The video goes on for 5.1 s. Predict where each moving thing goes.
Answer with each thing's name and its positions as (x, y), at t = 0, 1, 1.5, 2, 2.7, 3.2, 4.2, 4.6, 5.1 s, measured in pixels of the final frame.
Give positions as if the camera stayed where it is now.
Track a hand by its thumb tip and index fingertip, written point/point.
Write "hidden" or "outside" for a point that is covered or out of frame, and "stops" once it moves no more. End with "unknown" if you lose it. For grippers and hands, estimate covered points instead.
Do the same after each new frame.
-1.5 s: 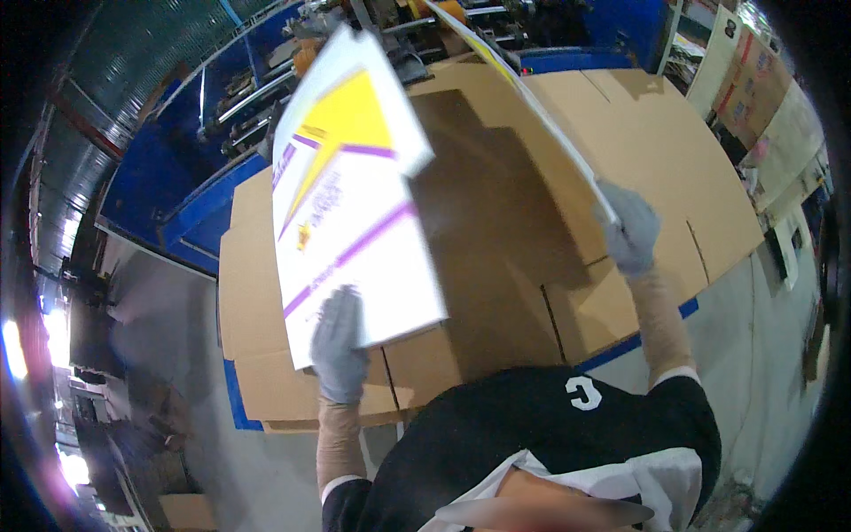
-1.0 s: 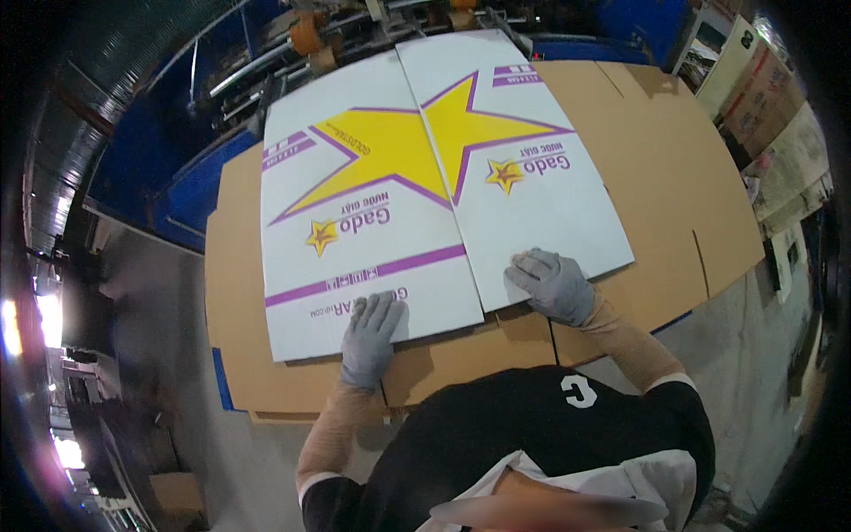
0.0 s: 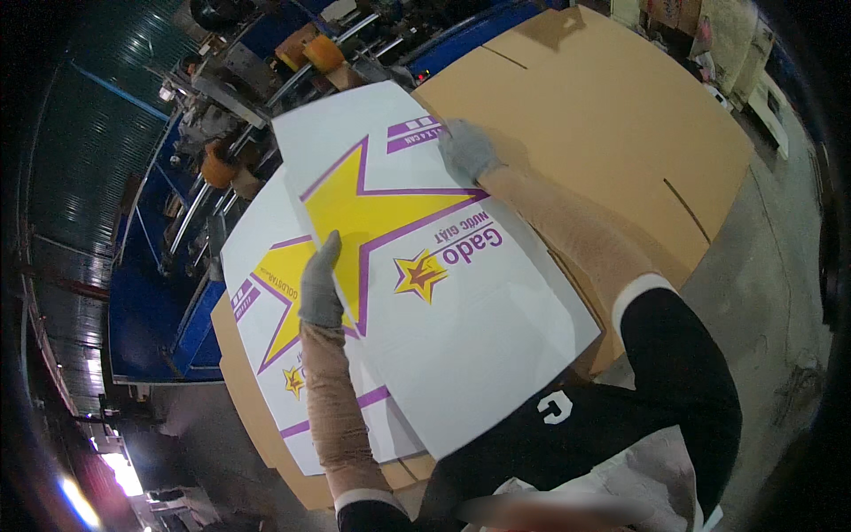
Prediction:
white printed cardboard box blank with brown inside: (379, 266) (402, 293) (402, 289) (362, 295) (381, 322) (342, 329) (348, 347) (343, 348) (345, 340)
left hand: (332, 234)/(348, 232) (299, 226)/(312, 228) (340, 260)/(347, 260) (347, 261)/(328, 249) (346, 263)/(321, 252) (424, 445)/(387, 413) (382, 441)/(378, 416) (380, 436)/(374, 409) (379, 435)/(373, 411)
right hand: (441, 137)/(446, 134) (460, 177)/(456, 197) (451, 179)/(463, 196) (450, 195)/(451, 164) (429, 226)/(425, 196) (482, 386)/(457, 344) (552, 335)/(516, 322) (562, 336)/(522, 324) (554, 339)/(520, 329)

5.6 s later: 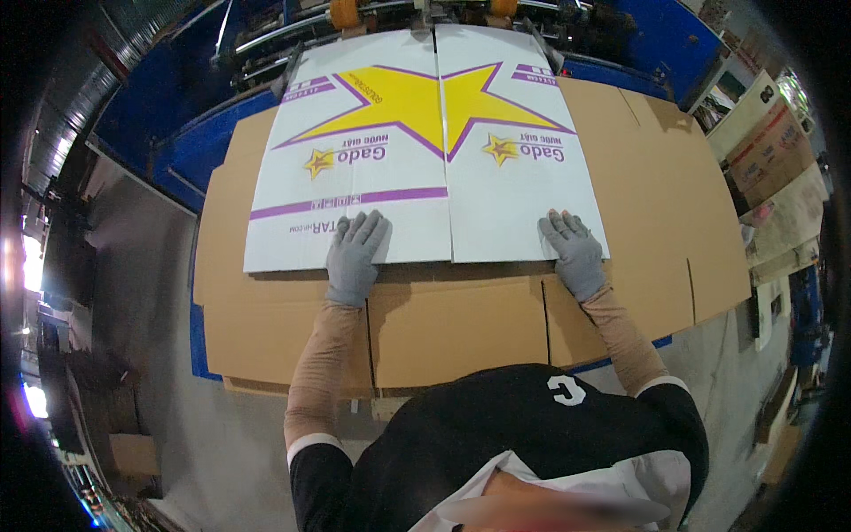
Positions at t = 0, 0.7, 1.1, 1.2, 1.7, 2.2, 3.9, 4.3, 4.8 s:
white printed cardboard box blank with brown inside: (432, 140) (427, 149) (414, 149) (414, 149) (414, 149) (414, 149) hidden hidden hidden
white printed cardboard box blank with brown inside: (459, 306) (459, 306) (459, 306) (459, 306) (453, 304) (423, 328) (460, 336) (443, 342) (446, 304)
left hand: (369, 252)/(383, 219) (366, 237)/(366, 203) (378, 396)/(366, 375) (376, 399)/(363, 380) (260, 452)/(246, 452) (245, 474)/(242, 465) (205, 462)/(193, 458) (288, 477)/(278, 465) (384, 467)/(400, 455)
right hand: (559, 246)/(543, 221) (556, 221)/(542, 197) (570, 279)/(575, 262) (564, 286)/(569, 270) (558, 405)/(562, 392) (566, 390)/(568, 374) (664, 460)/(664, 445) (612, 474)/(626, 461) (515, 454)/(504, 441)

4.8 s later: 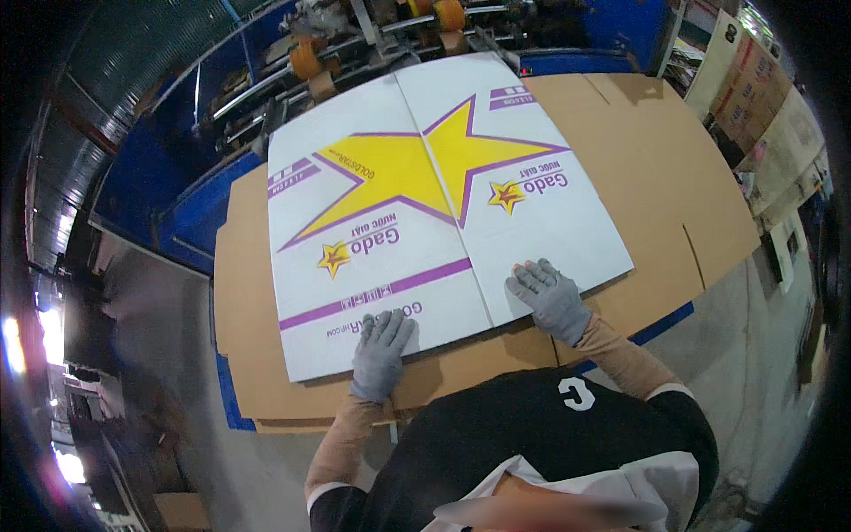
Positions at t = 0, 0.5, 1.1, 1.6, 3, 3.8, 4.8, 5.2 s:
white printed cardboard box blank with brown inside: (439, 213) (436, 233) (444, 216) (454, 219) (483, 237) (491, 223) (486, 231) (491, 223)
left hand: (397, 343)/(409, 320) (394, 358)/(390, 322) (441, 155)/(439, 160) (429, 155)/(423, 161) (445, 173)/(446, 180) (446, 192)/(448, 194) (447, 199)/(449, 203) (450, 192)/(451, 197)
right hand: (531, 300)/(511, 279) (494, 352)/(477, 337) (539, 137)/(541, 138) (522, 102)/(520, 122) (564, 242)/(578, 273) (568, 232)/(581, 261) (570, 212)/(553, 222) (592, 260)/(595, 268)

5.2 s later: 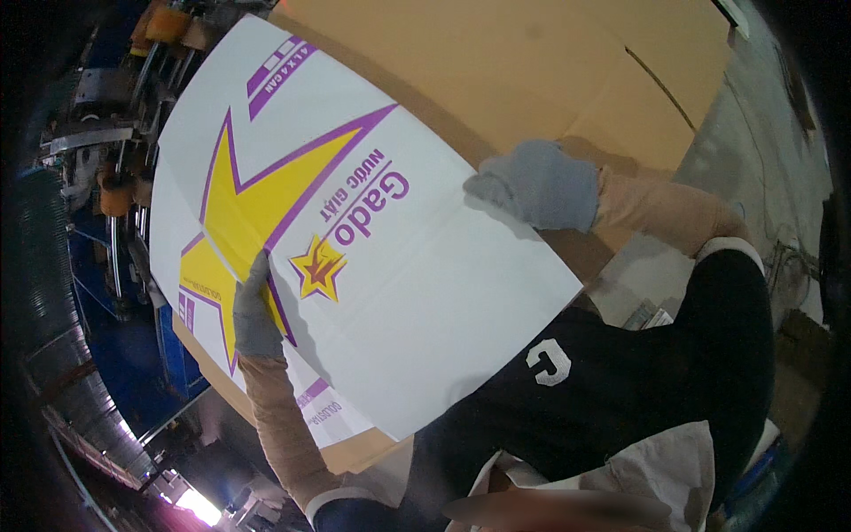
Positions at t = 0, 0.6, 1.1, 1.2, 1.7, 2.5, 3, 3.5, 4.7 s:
white printed cardboard box blank with brown inside: (326, 239) (302, 237) (264, 251) (255, 277) (246, 337) (228, 423) (230, 447) (268, 468) outside
left hand: (260, 260)/(273, 246) (270, 254)/(276, 246) (283, 255)/(282, 249) (275, 247)/(275, 252) (218, 280)/(208, 271) (335, 379)/(303, 366) (360, 396)/(324, 384) (343, 385)/(326, 380) outside
right hand: (476, 202)/(496, 185) (433, 176)/(482, 182) (281, 53)/(312, 44) (287, 53)/(315, 41) (299, 98)/(293, 65) (425, 311)/(390, 281) (485, 263)/(440, 254) (474, 248)/(425, 239) (600, 323)/(608, 307)

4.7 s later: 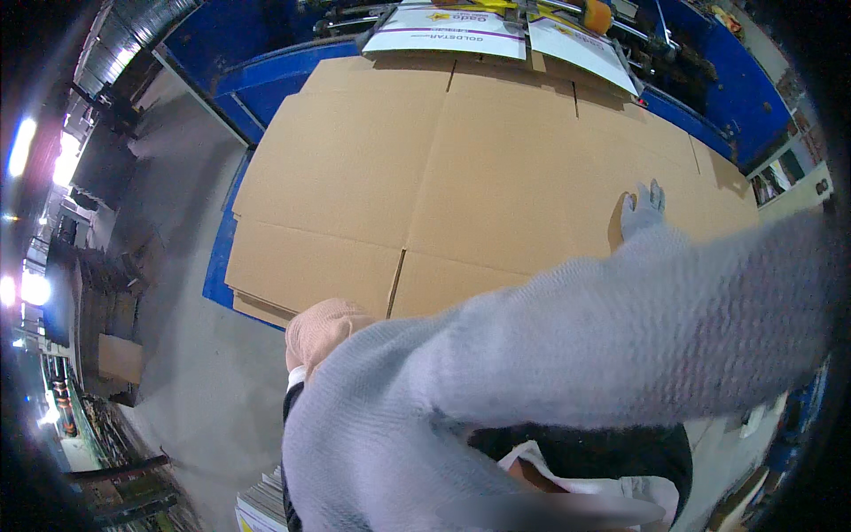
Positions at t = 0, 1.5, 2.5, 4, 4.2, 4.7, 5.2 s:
white printed cardboard box blank with brown inside: (492, 199) (466, 167) (549, 185) (541, 152) (544, 158) (562, 148) (555, 169)
left hand: (563, 513)/(662, 465) (274, 246)/(256, 230) (473, 240)/(481, 204) (435, 234)/(461, 218) (428, 226)/(454, 211) (425, 220)/(453, 205) (420, 203)/(437, 179)
right hand: (629, 197)/(641, 186) (603, 195)/(606, 182) (661, 157)/(641, 154) (584, 252)/(578, 225) (583, 254)/(573, 228) (586, 250)/(576, 229) (583, 226)/(572, 205)

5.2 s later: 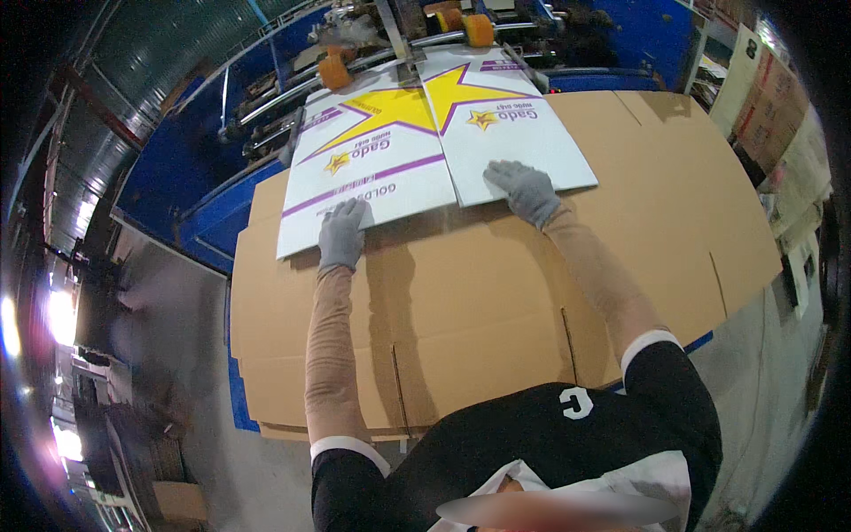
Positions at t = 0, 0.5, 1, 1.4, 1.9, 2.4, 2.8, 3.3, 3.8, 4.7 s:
white printed cardboard box blank with brown inside: (425, 133) (433, 213) (433, 213) (433, 213) (433, 213) (433, 213) hidden hidden hidden hidden
white printed cardboard box blank with brown inside: (465, 273) (465, 273) (482, 343) (462, 369) (501, 327) (534, 325) (500, 311) (506, 288) (489, 285) (460, 191)
left hand: (355, 230)/(362, 205) (284, 485)/(267, 486) (249, 481)/(241, 473) (266, 512)/(252, 495) (418, 507)/(441, 482) (272, 455)/(250, 447) (250, 457)/(236, 449) (416, 454)/(435, 433) (425, 452)/(447, 430) (412, 498)/(402, 490)
right hand: (508, 184)/(487, 172) (596, 234)/(592, 219) (602, 364)/(600, 351) (580, 391)/(564, 377) (618, 252)/(555, 254) (721, 367)/(722, 355) (734, 421)/(732, 404) (633, 408)/(635, 386) (597, 415)/(586, 395) (608, 351)/(596, 334)

